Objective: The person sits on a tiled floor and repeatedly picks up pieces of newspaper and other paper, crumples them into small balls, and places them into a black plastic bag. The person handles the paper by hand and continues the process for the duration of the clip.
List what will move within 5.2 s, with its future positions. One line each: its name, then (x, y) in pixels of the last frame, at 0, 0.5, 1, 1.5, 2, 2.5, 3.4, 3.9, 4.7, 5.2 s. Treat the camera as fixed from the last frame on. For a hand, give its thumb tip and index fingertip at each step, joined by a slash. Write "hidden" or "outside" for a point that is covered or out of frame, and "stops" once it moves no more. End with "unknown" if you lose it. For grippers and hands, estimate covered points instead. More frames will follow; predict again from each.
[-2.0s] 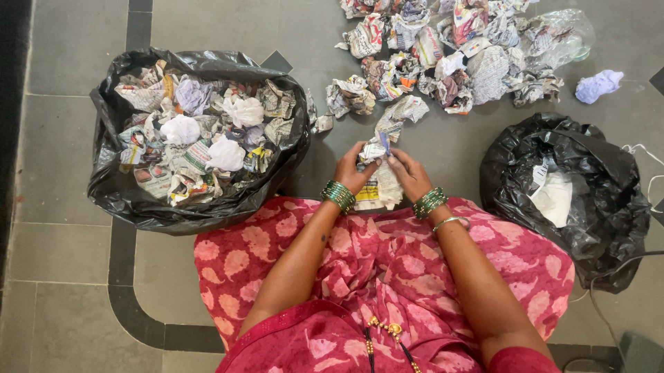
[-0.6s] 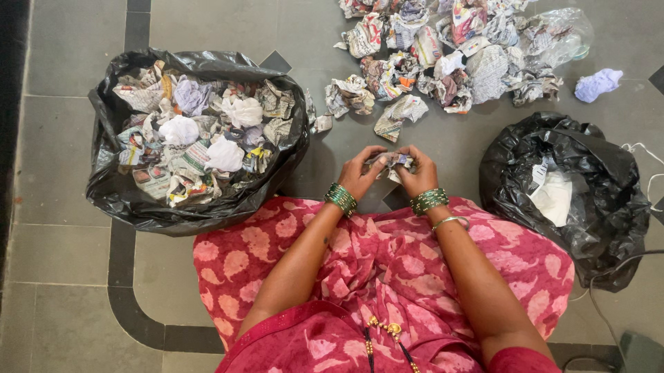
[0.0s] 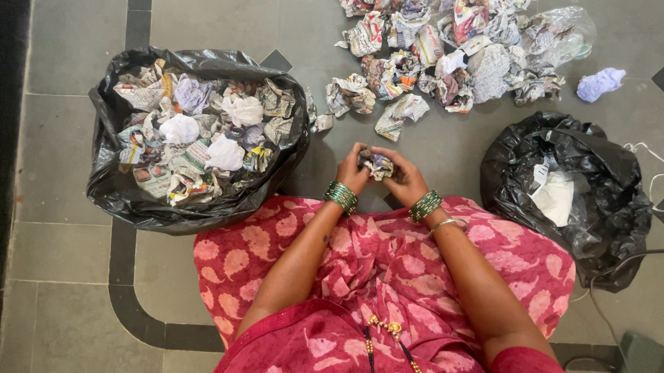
left hand: (368, 164)/(367, 147) (392, 171)/(386, 161) (374, 165)/(380, 153) (383, 164)/(385, 160) (378, 161)/(377, 159) (387, 162)/(381, 163) (377, 155)/(377, 162) (373, 155)/(373, 157) (379, 155)/(382, 150) (386, 161)/(380, 144)
right hand: (383, 179)/(374, 149) (394, 168)/(398, 157) (385, 169)/(390, 145) (391, 166)/(394, 162) (380, 173)/(380, 155) (387, 166)/(387, 160) (377, 175)/(376, 145) (375, 185)/(349, 164) (385, 162)/(391, 163) (392, 159)/(391, 142)

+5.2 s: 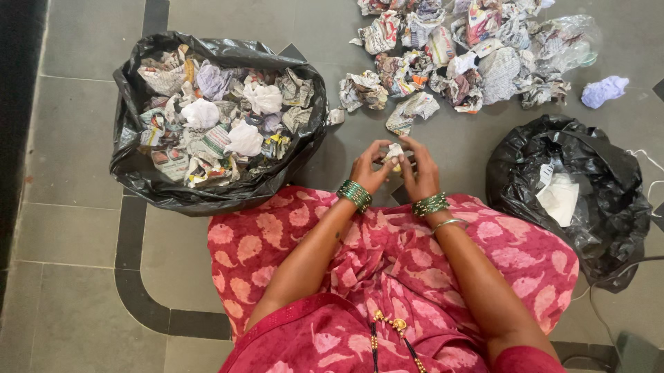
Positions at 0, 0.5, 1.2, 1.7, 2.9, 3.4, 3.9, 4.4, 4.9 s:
newspaper piece with yellow and purple print: (394, 155) (392, 156) (272, 89) (206, 115) stops
small whitish newspaper piece: (411, 112) (411, 112) (411, 112) (411, 112) (391, 150) (393, 158) (390, 160) (395, 158) (384, 157)
left hand: (396, 159)/(390, 143) (382, 148)/(374, 119) (266, 137)/(226, 117) (331, 140)/(318, 108) (381, 159)/(388, 145) (382, 150)/(375, 147) (375, 141)/(369, 139) (391, 162)/(383, 151) (377, 150)/(379, 144)
right hand: (402, 157)/(402, 141) (391, 158)/(393, 148) (274, 110)/(276, 68) (333, 122)/(321, 106) (397, 172)/(398, 161) (413, 149)/(411, 150) (413, 145)/(415, 141) (408, 153)/(420, 151) (387, 171)/(387, 158)

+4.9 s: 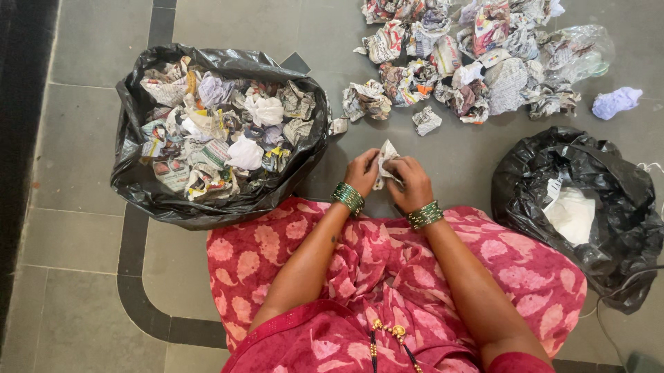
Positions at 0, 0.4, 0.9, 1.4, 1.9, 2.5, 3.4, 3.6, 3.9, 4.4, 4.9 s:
left hand: (379, 156)/(381, 151) (384, 155)/(382, 152) (394, 166)/(385, 137) (387, 163)/(384, 155) (385, 157)/(391, 153) (386, 161)/(387, 152) (387, 160)/(384, 152) (390, 161)/(387, 152) (389, 161)/(387, 155) (386, 159)/(383, 150) (390, 163)/(390, 154)
right hand: (390, 178)/(389, 165) (387, 174)/(391, 156) (395, 171)/(394, 161) (398, 163)/(403, 156) (400, 162)/(399, 154) (395, 171)/(390, 151) (395, 162)/(395, 152) (399, 162)/(397, 158) (401, 162)/(405, 152) (392, 170)/(391, 155) (396, 166)/(393, 161)

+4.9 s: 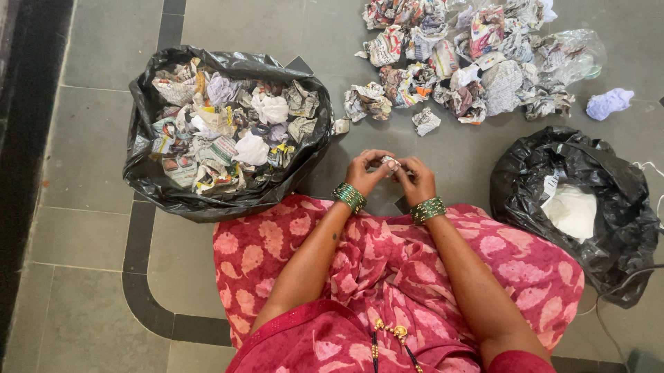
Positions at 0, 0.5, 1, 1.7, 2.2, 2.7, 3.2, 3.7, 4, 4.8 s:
small whitish newspaper piece: (391, 164) (397, 165) (379, 144) (202, 69) stops
large crumpled newspaper sheet: (398, 84) (398, 84) (398, 84) (398, 84) (398, 84) (402, 90) (397, 144) (390, 153) (395, 155) (403, 148)
left hand: (391, 164)/(390, 156) (389, 163)/(392, 161) (373, 150)/(371, 140) (266, 129)/(251, 109) (373, 153)/(369, 136) (377, 154)/(373, 139) (390, 152)/(385, 139) (381, 154)/(382, 145) (384, 159)/(391, 153) (371, 148)/(368, 132)
right hand: (396, 167)/(394, 163) (397, 170)/(399, 159) (379, 149)/(382, 138) (319, 143)/(304, 133) (395, 135)/(391, 116) (400, 132)/(399, 112) (409, 193)/(406, 170) (395, 173)/(400, 148) (394, 171)/(412, 138) (428, 155)/(442, 133)

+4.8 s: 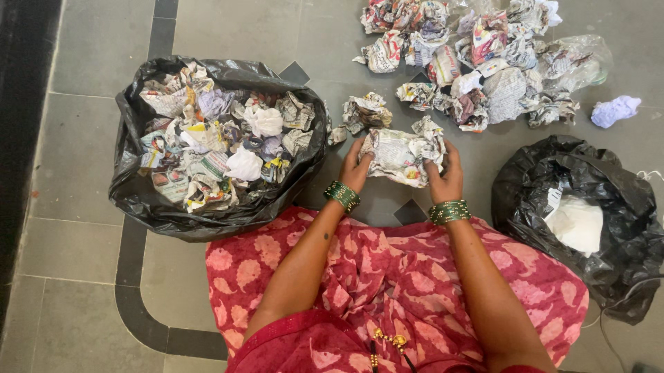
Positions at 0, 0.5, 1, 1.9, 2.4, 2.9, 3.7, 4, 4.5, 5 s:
large crumpled newspaper sheet: (403, 155) (405, 142) (412, 145) (426, 163) (423, 165) (415, 171) (397, 163) (394, 176) (390, 167) (403, 166)
left hand: (370, 155)/(367, 138) (356, 147)/(350, 133) (347, 140)/(349, 129) (393, 176)/(384, 150) (378, 162)/(373, 153) (375, 151)/(366, 142) (374, 155)/(379, 154) (370, 159)/(378, 156) (364, 145)/(362, 137) (390, 186)/(380, 139)
right hand: (428, 162)/(442, 140) (454, 152)/(463, 140) (472, 151)/(498, 138) (457, 151)/(471, 139) (454, 151)/(472, 140) (448, 153)/(484, 141) (400, 168)/(416, 140) (388, 184)/(399, 151) (397, 179)/(396, 167) (401, 171)/(401, 160)

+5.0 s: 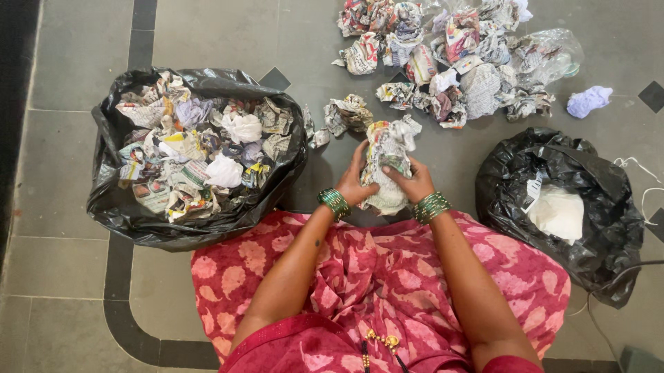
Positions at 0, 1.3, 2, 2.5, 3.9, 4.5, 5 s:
large crumpled newspaper sheet: (386, 166) (390, 168) (383, 174) (381, 177) (384, 150) (360, 163) (383, 156)
left hand: (376, 187)/(365, 140) (354, 158)/(362, 149) (357, 149)/(358, 145) (360, 151)/(355, 137) (366, 161)/(364, 146) (354, 160)/(355, 150) (366, 171)/(365, 163)
right hand: (386, 171)/(386, 160) (420, 158)/(429, 141) (408, 168)/(427, 127) (394, 171)/(397, 171) (404, 168)/(402, 149) (389, 184)/(381, 152) (396, 168)/(407, 140)

